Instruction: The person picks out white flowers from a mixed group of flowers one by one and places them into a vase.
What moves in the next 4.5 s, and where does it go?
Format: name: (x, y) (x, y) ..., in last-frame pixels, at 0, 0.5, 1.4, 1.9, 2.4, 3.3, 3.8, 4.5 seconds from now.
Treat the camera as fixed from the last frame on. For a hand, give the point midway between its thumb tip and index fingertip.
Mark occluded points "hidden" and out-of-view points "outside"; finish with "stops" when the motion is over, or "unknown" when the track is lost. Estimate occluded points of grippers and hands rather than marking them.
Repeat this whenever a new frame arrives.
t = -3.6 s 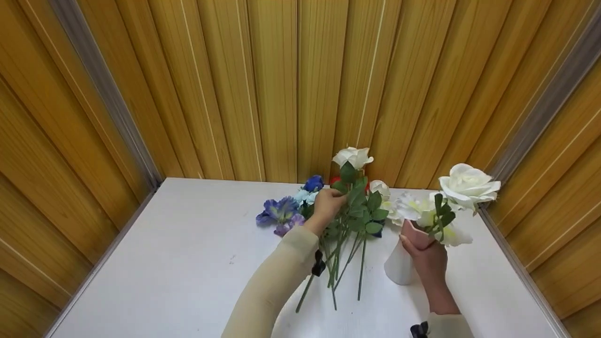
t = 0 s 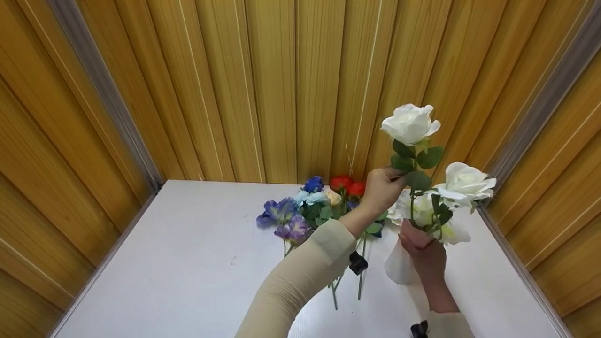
large white rose: hidden (410, 149) (421, 168) (428, 173) (430, 180) (430, 190) (421, 192) (425, 189)

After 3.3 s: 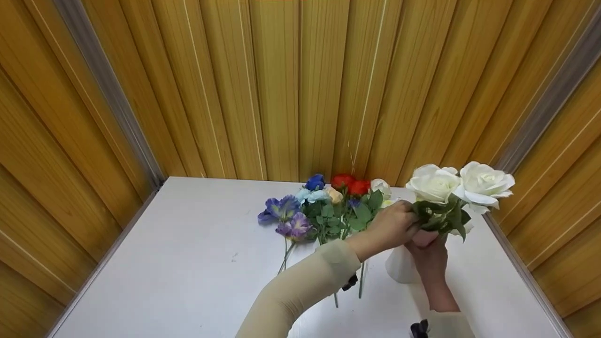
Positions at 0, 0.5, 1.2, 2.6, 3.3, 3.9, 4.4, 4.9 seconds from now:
left hand: (423, 226) (417, 221) (393, 200) (365, 247) (370, 249) (371, 245) stops

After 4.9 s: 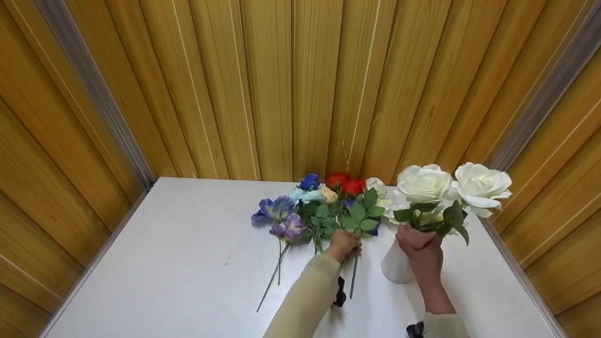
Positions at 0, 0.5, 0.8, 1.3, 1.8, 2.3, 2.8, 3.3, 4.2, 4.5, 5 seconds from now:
white rose with leafy stem: (370, 199) (369, 196) (368, 191) (364, 178) (363, 143) (372, 109) (402, 115) (425, 132) (500, 195) (496, 175) (486, 177)
left hand: (365, 244) (364, 239) (364, 236) (361, 222) (364, 197) (378, 181) (411, 189) (424, 195) (434, 218) (435, 213) (430, 227)

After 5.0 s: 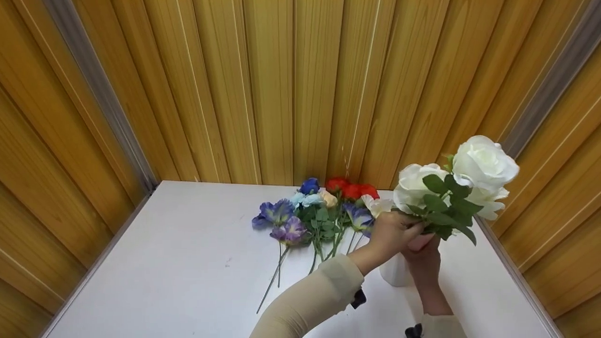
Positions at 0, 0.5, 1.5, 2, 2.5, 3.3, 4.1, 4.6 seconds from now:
white rose with leafy stem: (474, 176) (479, 199) (480, 194) (472, 195) (475, 204) (465, 207) (474, 220) (474, 220)
left hand: (428, 229) (421, 236) (425, 234) (424, 238) (422, 236) (429, 228) (388, 209) (383, 212)

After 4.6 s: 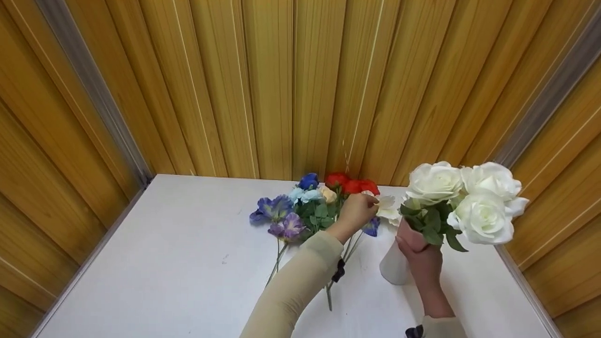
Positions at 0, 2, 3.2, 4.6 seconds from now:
white iris: (387, 207) hidden (364, 140) (429, 197)

